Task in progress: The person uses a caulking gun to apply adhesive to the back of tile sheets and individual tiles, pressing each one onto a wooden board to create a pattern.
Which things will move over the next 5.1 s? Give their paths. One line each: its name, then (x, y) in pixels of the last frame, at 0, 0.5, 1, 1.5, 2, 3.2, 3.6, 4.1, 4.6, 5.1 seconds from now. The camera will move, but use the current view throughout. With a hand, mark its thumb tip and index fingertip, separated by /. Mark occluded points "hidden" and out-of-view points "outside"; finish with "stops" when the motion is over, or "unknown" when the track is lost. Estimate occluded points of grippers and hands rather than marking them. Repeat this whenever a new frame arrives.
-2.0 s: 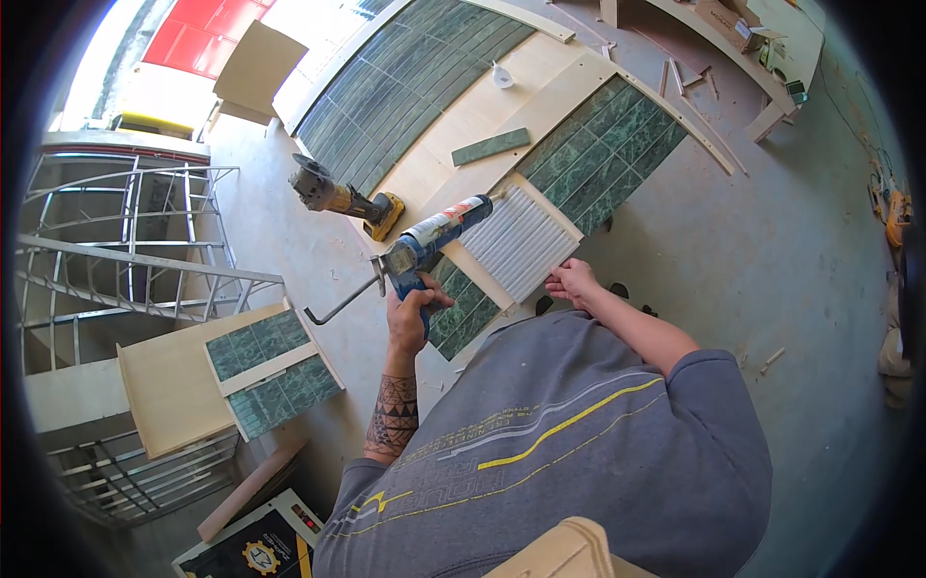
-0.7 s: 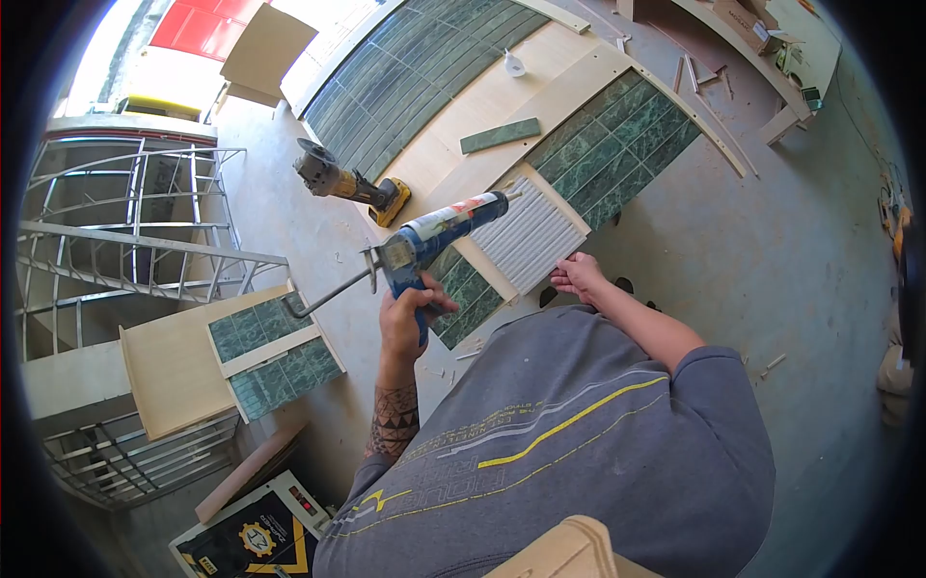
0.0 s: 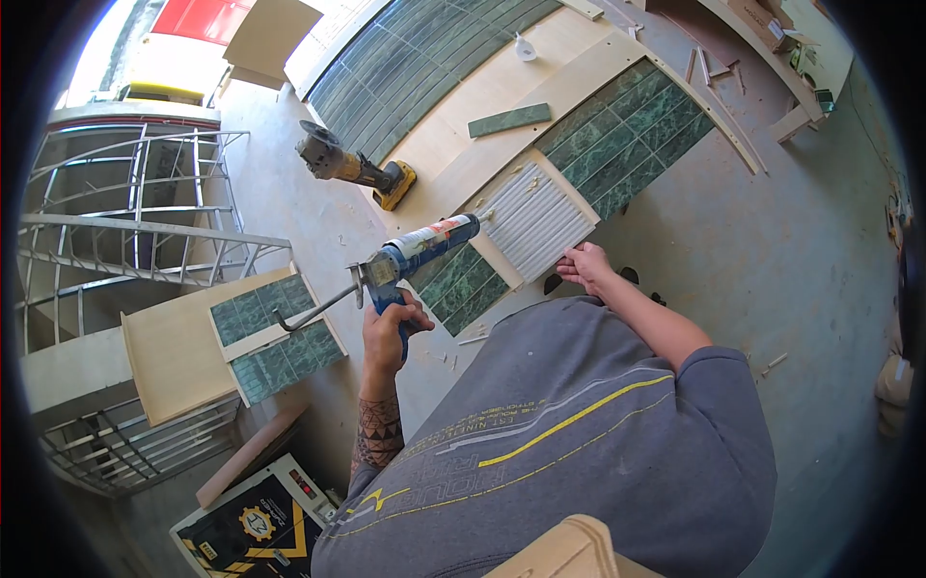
blue caulking gun: (402, 256) (422, 245) (413, 262) (409, 272) (453, 246) (463, 260) (439, 291) (427, 291) (393, 278) (416, 194)
left hand: (406, 308)/(411, 302) (425, 302)/(433, 296) (417, 318)/(424, 314) (412, 329)/(418, 323) (456, 302)/(465, 298) (461, 315)/(471, 310) (435, 350)/(440, 344) (426, 336)/(437, 318) (368, 320)/(390, 300) (396, 225)/(411, 208)
right hand: (564, 247)/(564, 251) (563, 248)/(564, 251) (566, 247)/(566, 253) (562, 248)/(562, 253) (571, 248)/(571, 251) (569, 261)/(566, 253) (569, 258)/(567, 253) (568, 254)/(564, 251) (572, 268)/(571, 267) (555, 271)/(551, 264)

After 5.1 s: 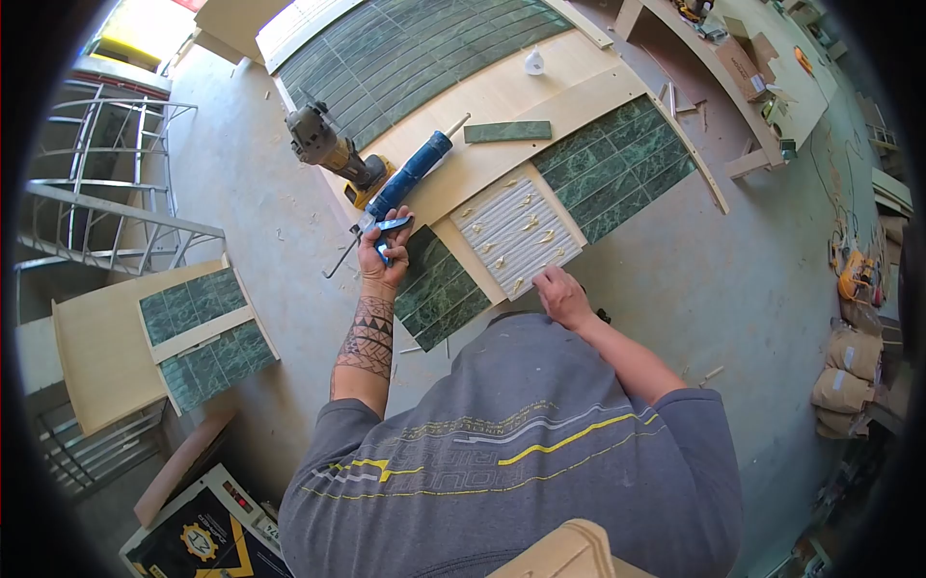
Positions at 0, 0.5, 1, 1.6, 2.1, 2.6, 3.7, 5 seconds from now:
green tile sheet with white back: (517, 234) (520, 232) (527, 235) (559, 210) (518, 237) (522, 232) (525, 228) (529, 234)
left hand: (377, 227)/(394, 209) (387, 245)/(395, 252) (478, 279)/(477, 275) (507, 222)/(504, 219) (485, 196)/(476, 194) (492, 188)/(484, 187) (494, 185)/(486, 182) (513, 189)/(520, 173)
right hand: (542, 290)/(540, 282) (542, 278)/(532, 273) (547, 238)/(545, 230) (609, 232)/(620, 226) (556, 262)/(553, 265) (559, 255)/(555, 261) (558, 256)/(560, 264) (564, 253)/(567, 260)

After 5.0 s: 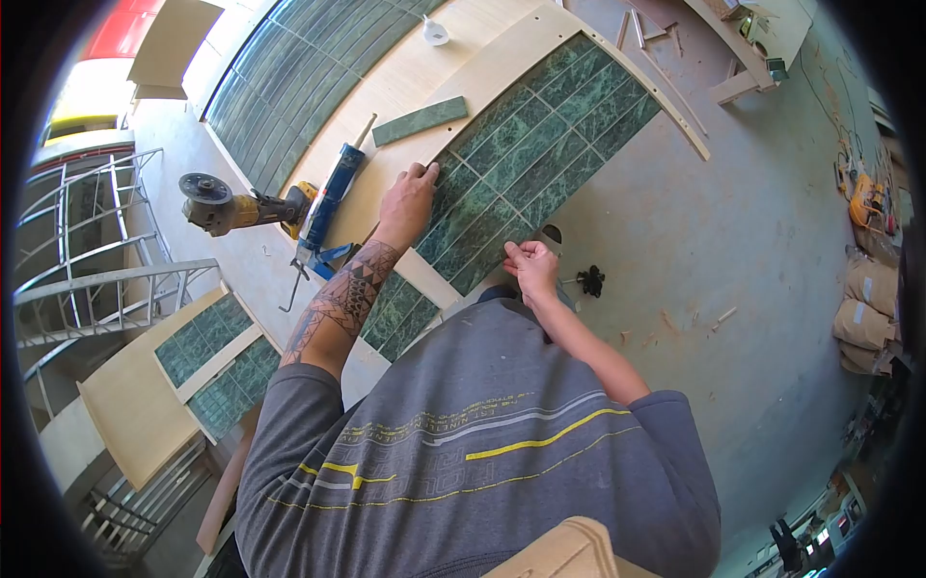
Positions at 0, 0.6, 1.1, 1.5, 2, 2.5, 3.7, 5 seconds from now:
green tile sheet with white back: (469, 227) (468, 223) (468, 223) (469, 224) (469, 224) (469, 223) (452, 217) (457, 221)
left hand: (431, 188)/(436, 167) (429, 185)/(436, 165) (431, 186)/(437, 165) (429, 186)/(437, 165) (428, 187)/(434, 165) (434, 189)/(432, 168) (475, 265)/(444, 213) (458, 240)/(424, 200)
right hand: (508, 243)/(515, 247) (508, 243)/(515, 248) (510, 245)/(516, 249) (510, 244)/(516, 249) (510, 243)/(516, 248) (508, 240)/(517, 247) (492, 246)/(507, 243) (493, 258)/(504, 259)

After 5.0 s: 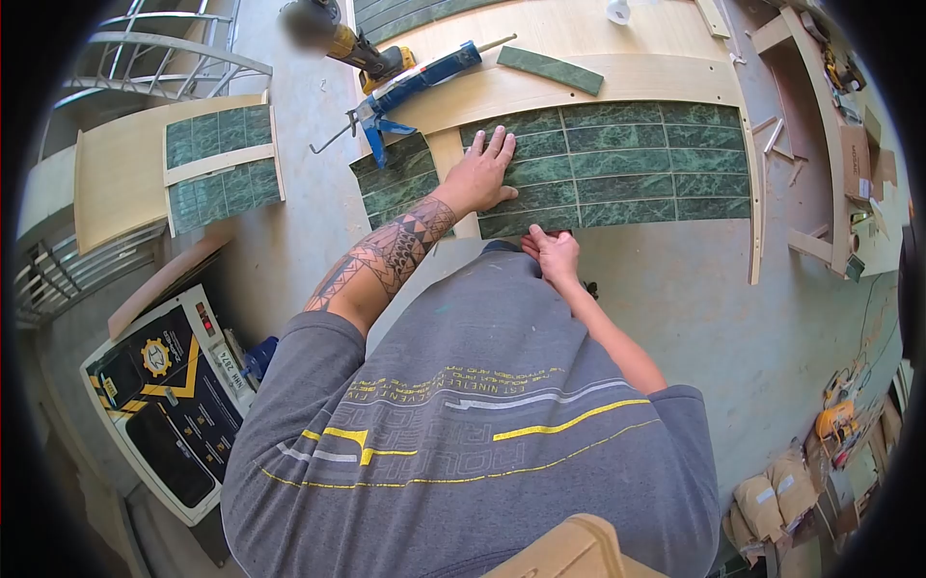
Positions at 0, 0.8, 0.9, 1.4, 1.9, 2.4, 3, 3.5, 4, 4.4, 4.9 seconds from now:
green tile sheet with white back: (524, 173) (524, 157) (528, 157) (539, 152) (547, 157) (551, 169) (545, 174) (539, 173) (535, 175) (513, 169) (471, 182)
left hand: (514, 190)/(509, 136) (471, 140)/(482, 113) (471, 139)/(480, 112) (475, 140)/(482, 113) (474, 141)/(482, 113) (475, 142)/(483, 115) (475, 143)/(483, 115) (474, 143)/(482, 117) (504, 139)/(495, 108) (503, 133)/(487, 103) (364, 169)/(347, 159)
right hand: (531, 225)/(539, 232) (532, 224)/(543, 238) (532, 225)/(543, 239) (533, 225)/(542, 239) (533, 224)/(541, 237) (548, 219)/(549, 235) (548, 219)/(549, 233) (548, 220)/(549, 233) (547, 219)/(547, 229) (547, 225)/(543, 231) (446, 235)/(447, 240)

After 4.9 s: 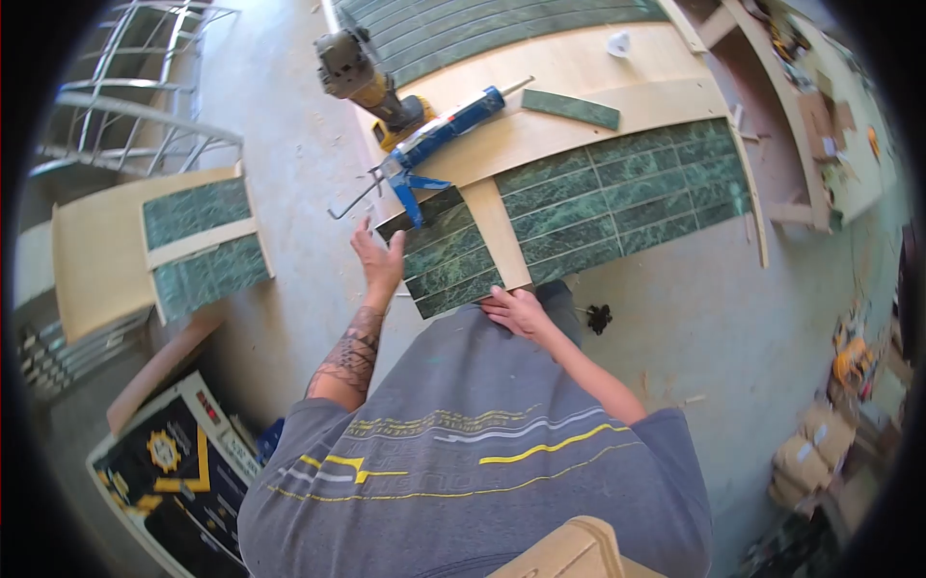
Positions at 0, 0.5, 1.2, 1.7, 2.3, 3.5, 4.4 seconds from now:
blue caulking gun: (424, 147) (424, 147) (424, 147) (424, 147) (424, 147) (417, 150) (524, 169)
green tile sheet with white back: (443, 254) (446, 286) (574, 273) (604, 220) (588, 204) stops
left hand: (396, 231)/(375, 222) (398, 273)/(403, 262) (509, 207)/(529, 187) (582, 177)/(598, 155) (452, 188)/(414, 174) (418, 189)/(427, 176) (503, 235)/(501, 228)
right hand: (493, 288)/(489, 293) (488, 295)/(497, 299) (607, 306)/(618, 299) (602, 282)/(601, 272) (594, 266)/(593, 257) (588, 337)/(596, 335) (614, 254)/(621, 256)

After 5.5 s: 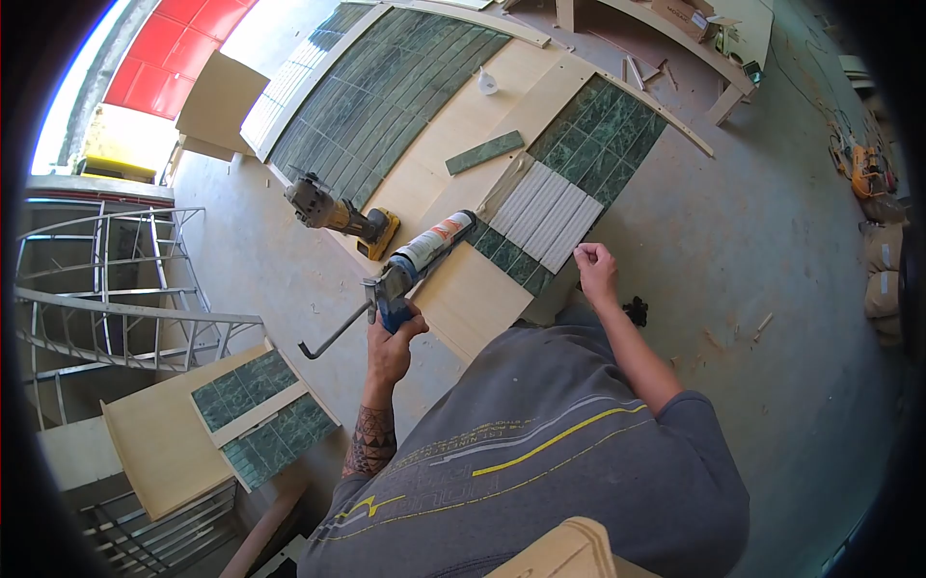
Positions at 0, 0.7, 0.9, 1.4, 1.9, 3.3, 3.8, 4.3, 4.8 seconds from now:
blue caulking gun: (411, 262) (420, 250) (436, 214) (448, 201) (456, 226) (450, 259) (455, 244) (499, 226) (460, 272)
left hand: (418, 323)/(419, 321) (423, 313)/(423, 310) (446, 274)/(445, 270) (457, 257)/(456, 252) (460, 284)/(459, 280) (446, 321)/(444, 318) (452, 309)/(452, 301) (495, 285)/(493, 283) (454, 332)/(451, 328)
right hand: (576, 249)/(581, 249) (581, 253)/(585, 254) (585, 250)/(587, 252) (601, 252)/(603, 254) (595, 260)/(596, 262) (579, 273)/(580, 275) (580, 278)/(580, 280) (590, 277)/(590, 277) (573, 275)/(573, 276)

